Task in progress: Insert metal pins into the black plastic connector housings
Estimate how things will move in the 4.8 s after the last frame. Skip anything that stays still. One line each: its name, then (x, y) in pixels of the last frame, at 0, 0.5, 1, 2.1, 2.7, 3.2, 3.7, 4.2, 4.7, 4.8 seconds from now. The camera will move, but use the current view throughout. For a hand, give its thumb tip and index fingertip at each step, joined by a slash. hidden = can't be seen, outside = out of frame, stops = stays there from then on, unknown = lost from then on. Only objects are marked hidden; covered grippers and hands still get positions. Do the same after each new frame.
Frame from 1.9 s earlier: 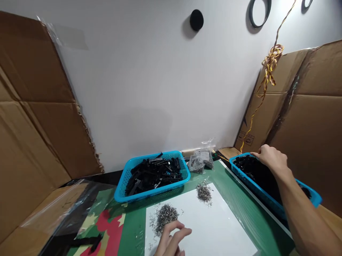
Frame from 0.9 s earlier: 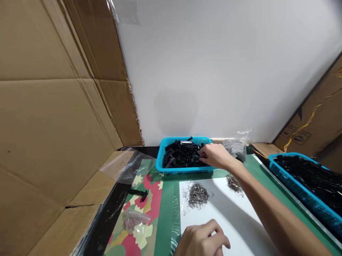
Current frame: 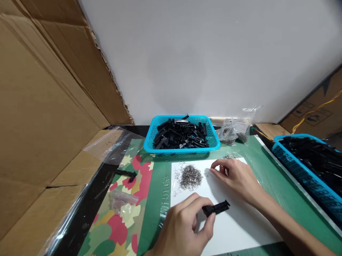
black plastic connector housing: (216, 208) (213, 204) (201, 199) (202, 198) (198, 198) (195, 196) (202, 182) (207, 184) (204, 183) (204, 183)
left hand: (209, 215)/(213, 214) (210, 210)/(214, 204) (208, 204)/(212, 198) (209, 204)/(212, 204) (204, 194)/(209, 206) (205, 195)/(206, 204) (201, 194)/(206, 189) (207, 195)/(201, 185) (208, 194)/(199, 189) (208, 195)/(199, 189)
right hand: (212, 167)/(212, 169) (212, 173)/(214, 178) (214, 176)/(213, 180) (215, 181)/(216, 185) (213, 199)/(207, 201) (210, 199)/(207, 201) (210, 192)/(209, 196) (214, 197)/(210, 204) (213, 195)/(207, 198) (213, 193)/(207, 196)

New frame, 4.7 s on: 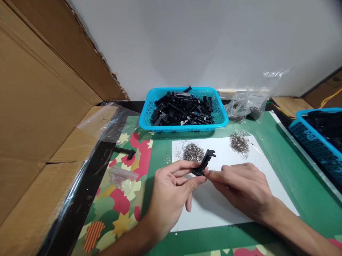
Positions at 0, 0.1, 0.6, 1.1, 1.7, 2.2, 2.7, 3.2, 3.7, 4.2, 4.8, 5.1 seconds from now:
black plastic connector housing: (204, 163) (204, 163) (205, 164) (209, 162) (212, 169) (218, 182) (216, 186) (215, 188) (217, 191) (219, 195) (222, 185) (200, 160)
left hand: (208, 175)/(199, 169) (208, 176)/(199, 169) (209, 177)/(199, 168) (206, 172)/(205, 167) (209, 180)/(203, 173) (211, 190)/(214, 186) (210, 189)/(215, 186) (212, 190)/(216, 189) (211, 192)/(216, 193) (211, 195)/(215, 200) (213, 192)/(215, 189) (199, 174)/(194, 168)
right hand: (215, 176)/(208, 178) (215, 174)/(208, 176) (214, 177)/(206, 181) (210, 180)/(207, 172) (217, 173)/(212, 176) (248, 149)/(216, 160) (235, 150)/(223, 185) (223, 152)/(221, 187) (217, 150)/(222, 186) (216, 155)/(225, 191) (277, 123)/(264, 164) (263, 126)/(264, 155)

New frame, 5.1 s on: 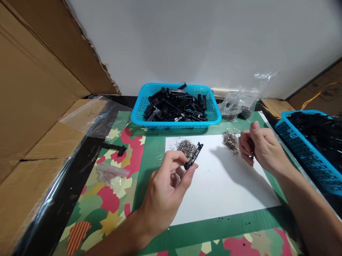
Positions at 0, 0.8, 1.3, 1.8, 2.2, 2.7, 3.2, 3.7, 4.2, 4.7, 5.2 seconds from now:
black plastic connector housing: (193, 156) (201, 162) (203, 166) (199, 158) (199, 160) (193, 157) (194, 157) (179, 142) (178, 143) (179, 145) (187, 149)
left hand: (192, 170)/(187, 164) (196, 177)/(198, 171) (198, 181)/(202, 176) (195, 175)/(206, 175) (203, 177)/(203, 180) (200, 173)/(201, 174) (198, 172)/(201, 174) (182, 159)/(188, 161) (180, 159)/(186, 162) (182, 160)/(188, 164) (189, 165)/(196, 162)
right hand: (252, 123)/(253, 151) (234, 151)/(234, 154) (238, 141)/(238, 146) (217, 167)/(216, 166) (205, 177)/(205, 171) (202, 172)/(201, 173) (203, 169)/(202, 172) (202, 165)/(200, 166) (202, 173)/(193, 173) (204, 165)/(202, 167) (199, 168)/(203, 172)

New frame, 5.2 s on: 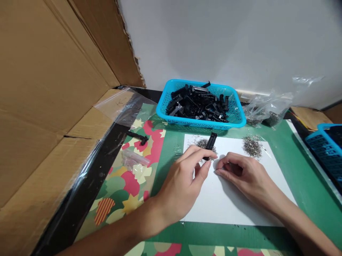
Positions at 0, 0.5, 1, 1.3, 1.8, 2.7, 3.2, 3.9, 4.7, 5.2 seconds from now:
black plastic connector housing: (210, 145) (223, 169) (224, 172) (223, 172) (224, 172) (223, 171) (224, 172) (229, 178) stops
left hand: (210, 162)/(217, 160) (218, 181)/(227, 163) (222, 185)/(227, 169) (220, 185)/(228, 170) (219, 186)/(227, 171) (222, 185)/(227, 174) (221, 185)/(229, 172) (220, 191)/(232, 180) (220, 188)/(231, 182) (211, 189)/(230, 187)
right hand: (217, 167)/(220, 171) (230, 161)/(235, 164) (225, 163)/(234, 168) (225, 164)/(236, 171) (224, 164)/(234, 173) (227, 164)/(229, 165) unknown

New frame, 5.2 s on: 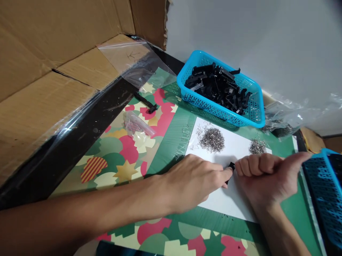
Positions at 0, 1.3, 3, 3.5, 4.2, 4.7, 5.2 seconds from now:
black plastic connector housing: (230, 171) (225, 139) hidden hidden hidden hidden hidden
left hand: (209, 176)/(227, 179) (223, 151)/(221, 139) (223, 163)/(218, 169) (224, 158)/(222, 164) (217, 70)/(204, 69) (214, 69)/(209, 69) (207, 74)/(204, 70)
right hand: (312, 148)/(273, 177) (229, 161)/(226, 165) unknown

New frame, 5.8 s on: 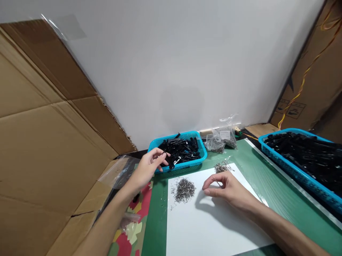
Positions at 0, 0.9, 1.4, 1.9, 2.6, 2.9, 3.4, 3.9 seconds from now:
black plastic connector housing: (165, 158) (198, 208) (201, 216) (204, 214) (210, 223) (208, 223) (208, 223) (209, 217)
left hand: (169, 153)/(165, 157) (199, 208)/(201, 201) (198, 207)/(204, 206) (199, 208)/(202, 207) (200, 205)/(206, 210) (199, 203)/(205, 210) (199, 203)/(204, 208) (199, 203)/(203, 206)
right hand: (203, 191)/(204, 193) (205, 200)/(206, 202) (203, 215)/(207, 217) (202, 214)/(206, 215) (201, 203)/(203, 207) (200, 205)/(204, 208) (199, 205)/(200, 208) (200, 203)/(204, 209)

